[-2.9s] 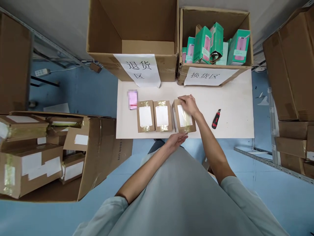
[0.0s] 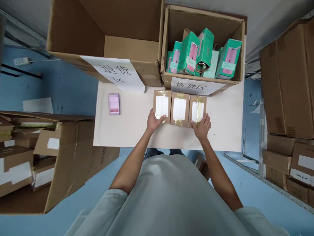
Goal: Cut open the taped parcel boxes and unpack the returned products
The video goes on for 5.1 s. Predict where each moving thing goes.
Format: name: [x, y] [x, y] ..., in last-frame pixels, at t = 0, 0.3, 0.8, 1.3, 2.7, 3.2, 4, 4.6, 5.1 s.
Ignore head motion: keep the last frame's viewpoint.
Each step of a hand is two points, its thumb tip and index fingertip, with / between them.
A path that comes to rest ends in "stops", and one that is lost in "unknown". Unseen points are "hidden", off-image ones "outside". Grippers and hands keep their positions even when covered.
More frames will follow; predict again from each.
taped cardboard parcel with white labels: [162, 106] [156, 115] [133, 137] [132, 140] [136, 136] [129, 142] [133, 140] stops
left hand: [165, 115]/[156, 108] [158, 125]/[151, 114] [130, 141]/[125, 132] [125, 144]/[127, 138] [124, 145]/[126, 142] [116, 138]/[118, 138] [122, 147]/[125, 137] [122, 136]/[124, 135] [121, 142]/[124, 140]
right hand: [192, 120]/[206, 113] [186, 121]/[199, 113] [146, 136]/[154, 128] [144, 146]/[154, 135] [147, 148]/[152, 147] [144, 139]/[150, 141] [143, 149]/[150, 140] [146, 138]/[151, 139] [148, 141]/[153, 141]

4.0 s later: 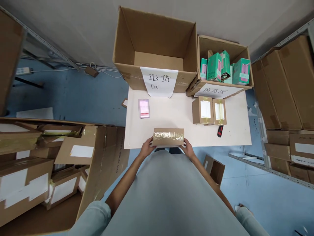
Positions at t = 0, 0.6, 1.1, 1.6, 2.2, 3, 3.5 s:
taped cardboard parcel with white labels: [168, 137] [168, 135] [171, 135] [179, 135] [167, 136] [155, 137] [168, 137]
left hand: [158, 145]/[156, 137] [157, 134]/[155, 135] [159, 139]/[159, 138] [178, 149]/[180, 145] [157, 140]/[155, 139] [143, 138]/[140, 138] [156, 140]/[154, 140]
right hand: [177, 145]/[179, 138] [180, 134]/[180, 136] [183, 137]/[182, 139] [190, 134]/[189, 139] [180, 136]/[182, 139] [153, 150]/[154, 145] [179, 146]/[179, 140]

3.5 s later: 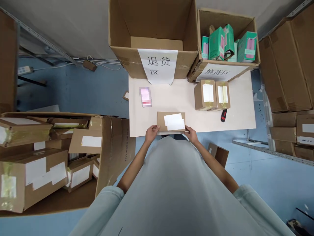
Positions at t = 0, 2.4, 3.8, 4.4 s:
taped cardboard parcel with white labels: [171, 122] [182, 112] [172, 117] [176, 117]
taped cardboard parcel with white labels: [206, 95] [212, 91] [215, 90] [215, 90]
taped cardboard parcel with white labels: [223, 95] hidden [232, 89] [232, 89]
red and black utility knife: [224, 115] hidden [212, 122] [198, 118]
left hand: [160, 126]/[158, 127] [210, 100]/[203, 96] [161, 115]/[157, 110] [164, 120]/[163, 115]

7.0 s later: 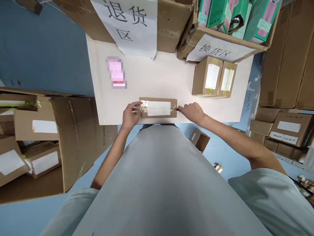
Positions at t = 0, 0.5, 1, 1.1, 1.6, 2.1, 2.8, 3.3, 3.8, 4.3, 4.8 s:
taped cardboard parcel with white labels: [158, 108] [162, 109] [161, 108] [161, 108] [155, 109] [148, 109] [150, 107] [152, 105] [150, 107] [151, 109] [151, 110]
red and black utility knife: [180, 109] [186, 111] [182, 110] [181, 110] [179, 110] [170, 107] [168, 109] [147, 114] [143, 115] [142, 119] [143, 124]
left hand: [142, 110]/[142, 103] [146, 110]/[145, 104] [147, 109]/[144, 103] [147, 109]/[144, 103] [134, 108]/[133, 103] [136, 112]/[138, 98] [139, 98]/[142, 94] [141, 99]/[143, 97] stops
right hand: [185, 110]/[180, 109] [194, 113]/[188, 111] [184, 110]/[182, 110] [182, 110]/[179, 109] [179, 107]/[175, 109] [168, 105]/[166, 108] [164, 110]/[165, 111] [145, 117]/[149, 107] [141, 118]/[147, 109] [143, 126]/[147, 118] [145, 132]/[147, 123]

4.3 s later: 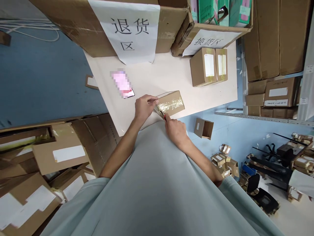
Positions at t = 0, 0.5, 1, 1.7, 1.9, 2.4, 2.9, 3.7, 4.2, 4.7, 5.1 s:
taped cardboard parcel with white labels: [168, 106] [168, 106] [171, 103] [171, 100] [172, 102] [172, 103] [172, 104] [159, 111] [179, 104] stops
red and black utility knife: [163, 116] [165, 121] [179, 121] [191, 102] [187, 101] [186, 101] [188, 105] [177, 101] [196, 101] [181, 105] [175, 105]
left hand: [157, 100]/[159, 99] [156, 100]/[158, 99] [158, 101]/[159, 99] [182, 101]/[181, 94] [182, 102]/[181, 95] [182, 102]/[182, 96] [182, 104]/[181, 98] [163, 121]/[157, 113] [170, 109]/[164, 105] stops
right hand: [167, 121]/[166, 114] [169, 127]/[167, 119] [181, 123]/[176, 115] [193, 105]/[187, 100] [190, 103]/[185, 97] [189, 105]/[186, 95] [192, 111]/[189, 107] [174, 97]/[173, 100] [195, 99]/[193, 103] [183, 106]/[179, 104] [176, 108]/[173, 105]

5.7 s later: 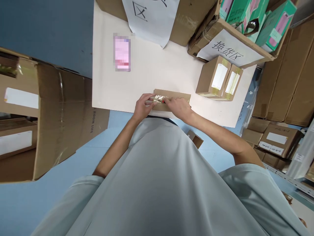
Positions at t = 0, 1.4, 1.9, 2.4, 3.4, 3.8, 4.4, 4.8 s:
taped cardboard parcel with white labels: [171, 102] [162, 99] [174, 96] [172, 97] [171, 98] [171, 101] stops
red and black utility knife: [165, 102] [183, 107] [189, 101] [187, 100] [163, 102] [162, 107] [161, 113] [178, 111]
left hand: [157, 103]/[156, 95] [144, 98]/[141, 88] [160, 104]/[161, 89] [163, 86]/[160, 84] [161, 88]/[160, 86] [160, 92]/[161, 90] [160, 92]/[160, 90] [163, 90]/[162, 88]
right hand: [172, 103]/[167, 102] [184, 103]/[180, 105] [188, 101]/[183, 99] [185, 101]/[184, 95] [163, 103]/[164, 98] [162, 110]/[163, 106] [167, 123]/[161, 112] [177, 113]/[175, 106]

